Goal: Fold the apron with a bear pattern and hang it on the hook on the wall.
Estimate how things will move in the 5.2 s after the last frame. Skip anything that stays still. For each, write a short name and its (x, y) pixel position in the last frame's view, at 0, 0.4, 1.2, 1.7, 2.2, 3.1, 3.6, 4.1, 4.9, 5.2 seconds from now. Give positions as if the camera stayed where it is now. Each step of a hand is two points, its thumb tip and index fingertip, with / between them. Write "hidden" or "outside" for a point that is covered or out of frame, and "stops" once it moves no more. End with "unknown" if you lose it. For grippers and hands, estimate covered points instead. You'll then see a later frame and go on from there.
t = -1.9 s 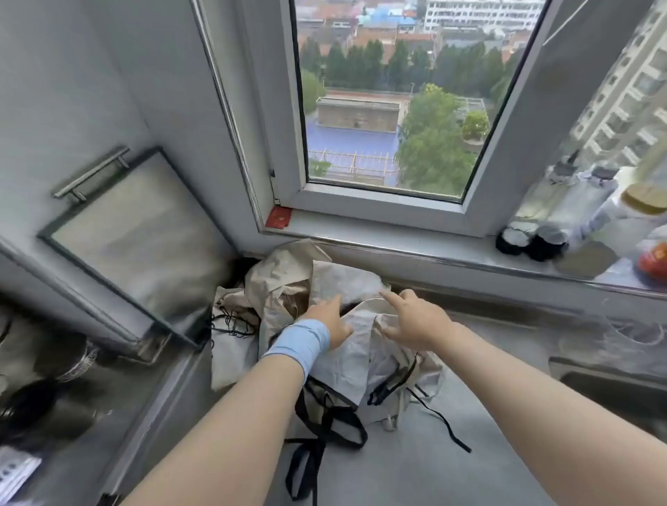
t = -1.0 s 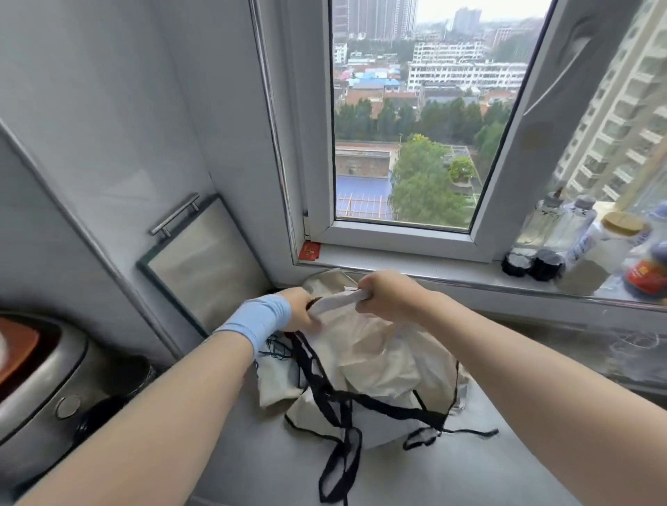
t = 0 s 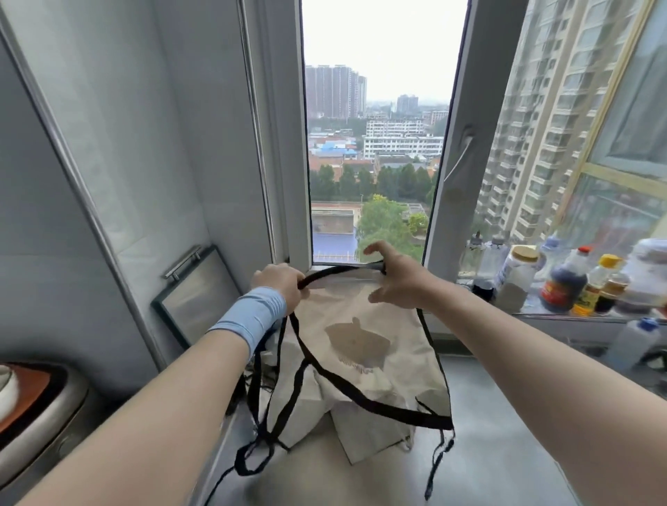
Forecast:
beige bear-print apron with black trim: (360, 355) (387, 347) (405, 380) (348, 374) (344, 346) (331, 374) (336, 377) (334, 373) (362, 428) (362, 408)
left hand: (306, 287)/(307, 289) (305, 278)/(311, 281) (254, 217)/(291, 181) (257, 172)/(267, 173) (284, 249)/(284, 245) (384, 445)/(367, 430) (339, 438)/(342, 442) (340, 420)/(329, 439) (339, 405)/(343, 397) (310, 336)/(312, 328)
right hand: (372, 295)/(366, 258) (408, 275)/(418, 289) (406, 221)/(395, 232) (418, 231)/(415, 242) (362, 247)/(365, 252) (379, 449)/(365, 425) (383, 461)/(372, 447) (384, 426)/(355, 402) (408, 457)/(392, 437) (375, 352)/(372, 351)

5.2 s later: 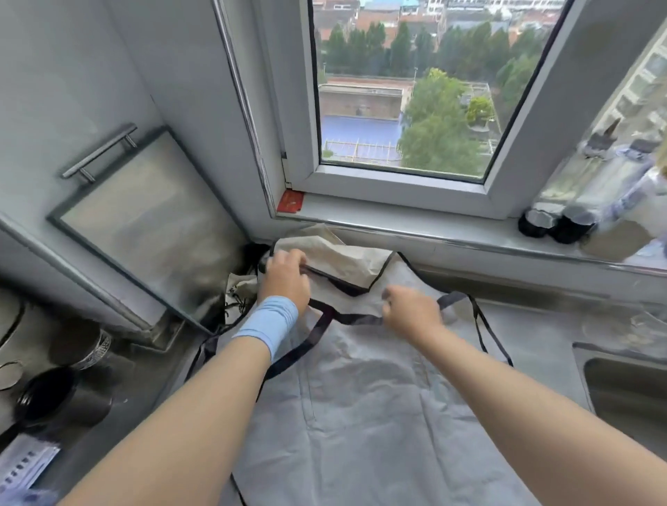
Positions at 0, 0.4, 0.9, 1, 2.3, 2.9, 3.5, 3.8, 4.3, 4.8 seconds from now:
beige bear-print apron with black trim: (360, 376) (353, 361) (359, 380) (360, 385) (380, 401) (392, 390) (387, 387) (386, 388) (363, 379) (373, 403)
left hand: (299, 274)/(303, 261) (292, 254)/(277, 241) (303, 283)/(285, 267) (303, 301)/(281, 282) (355, 310)/(355, 309) (384, 321)/(374, 323) (335, 318)/(343, 321) (297, 334)/(296, 335) (261, 299)/(262, 305) (262, 388)/(273, 379)
right hand: (389, 302)/(387, 298) (368, 263)/(379, 240) (400, 268)/(394, 262) (410, 288)/(400, 277) (443, 307)/(441, 285) (464, 296)/(450, 290) (399, 307)/(388, 292) (363, 303)/(366, 307) (346, 285)/(349, 288) (323, 391)/(322, 368)

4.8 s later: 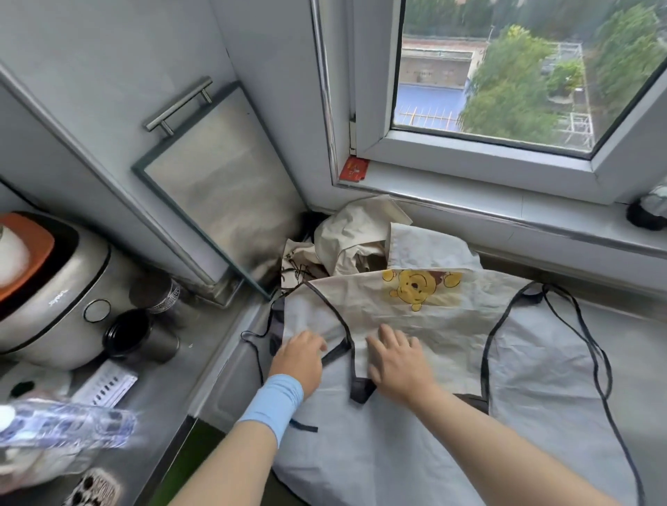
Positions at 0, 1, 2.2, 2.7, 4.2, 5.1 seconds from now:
beige bear-print apron with black trim: (427, 386) (432, 354) (432, 391) (425, 429) (473, 433) (462, 396)
left hand: (316, 353)/(326, 346) (409, 315)/(419, 275) (304, 426)/(275, 402) (291, 452)/(280, 413) (394, 373)/(399, 368) (406, 323)/(408, 294)
right hand: (374, 365)/(374, 342) (443, 318)/(439, 289) (372, 454)/(368, 406) (346, 492)/(337, 460) (468, 354)/(465, 351) (468, 314)/(462, 319)

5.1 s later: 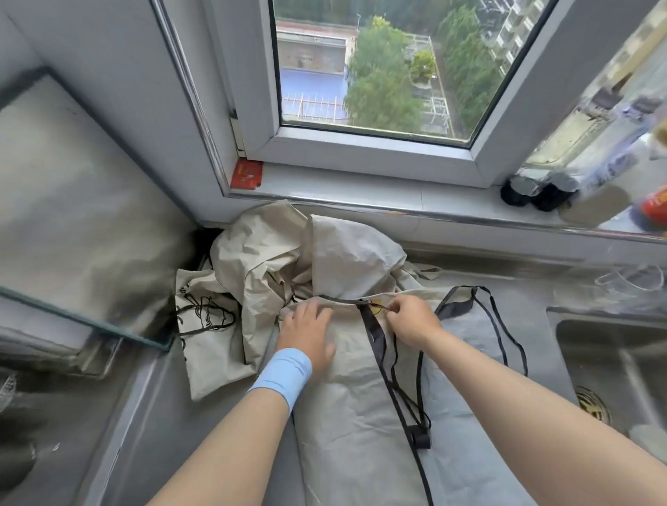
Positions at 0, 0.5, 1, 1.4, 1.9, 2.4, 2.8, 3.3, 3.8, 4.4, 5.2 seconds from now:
beige bear-print apron with black trim: (401, 402) (422, 399) (417, 379) (395, 378) (401, 394) (435, 415) (454, 440) (392, 480) (380, 466) (387, 470) outside
left hand: (335, 340)/(331, 306) (401, 300)/(387, 259) (358, 237)/(362, 241) (291, 220)/(252, 209) (368, 343)/(362, 322) (440, 364)/(423, 341) (459, 368)/(432, 352) (378, 428)/(359, 422) (369, 483)/(375, 476) outside outside
right hand: (392, 314)/(387, 320) (416, 260)/(416, 269) (391, 225)/(379, 226) (356, 284)/(350, 272) (412, 326)/(393, 315) (498, 362)/(510, 336) (482, 368)/(508, 369) (383, 435)/(348, 410) (433, 467)/(411, 464) outside outside

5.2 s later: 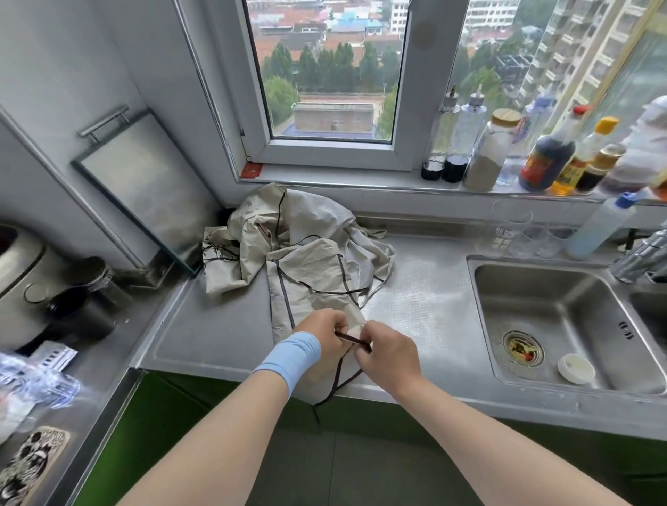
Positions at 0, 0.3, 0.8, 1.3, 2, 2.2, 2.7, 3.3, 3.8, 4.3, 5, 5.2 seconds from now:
beige bear-print apron with black trim: (315, 313) (327, 322) (323, 324) (319, 321) (303, 309) (295, 305) (283, 307) (284, 304) (286, 304) (298, 310) (322, 333) (320, 328)
left hand: (342, 336)/(342, 335) (332, 353)/(339, 351) (340, 388)/(347, 387) (349, 361)/(364, 354) (317, 322)/(311, 316) (296, 316)/(296, 311) (271, 304)/(267, 300) (271, 308)/(266, 309) (262, 306)/(261, 304) (295, 323)/(300, 321) (314, 324)/(319, 324) (315, 303)/(322, 297)
right hand: (364, 348)/(365, 344) (393, 358)/(393, 368) (396, 404)/(395, 404) (365, 383)/(375, 382) (329, 315)/(316, 300) (298, 319)/(298, 312) (272, 304)/(279, 308) (272, 314)/(274, 314) (282, 317)/(289, 320) (317, 324)/(315, 326) (361, 322)/(344, 321) (345, 291)/(337, 290)

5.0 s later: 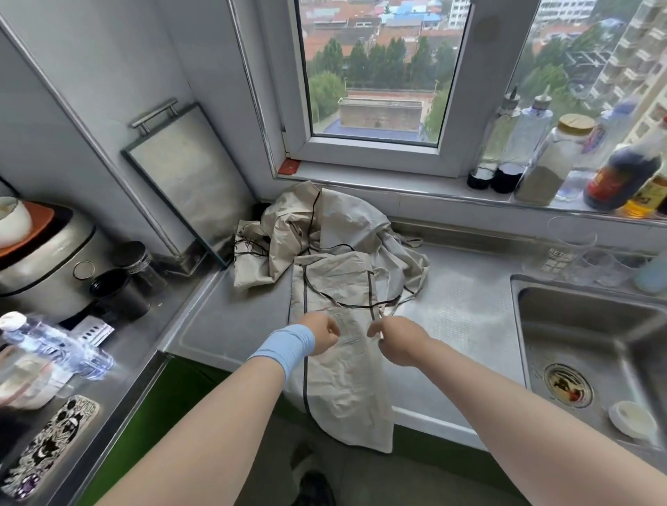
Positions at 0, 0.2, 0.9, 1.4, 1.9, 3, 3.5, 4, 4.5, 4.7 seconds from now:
beige bear-print apron with black trim: (342, 344) (341, 337) (326, 300) (325, 318) (335, 340) (319, 336) (327, 306) (333, 291) stops
left hand: (335, 335)/(340, 335) (338, 312)/(346, 305) (297, 240)/(301, 245) (243, 259)/(238, 250) (310, 357)/(308, 328) (318, 375)/(321, 361) (298, 328)/(311, 297) (315, 261)/(317, 246) (329, 298)/(318, 272) (327, 295)/(315, 271)
right hand: (385, 338)/(367, 333) (371, 302)/(362, 299) (316, 239)/(308, 231) (331, 281)/(322, 280) (360, 359)/(348, 342) (344, 403)/(332, 389) (350, 304)/(367, 319) (362, 268)/(363, 283) (362, 281)/(355, 256) (355, 282)/(368, 254)

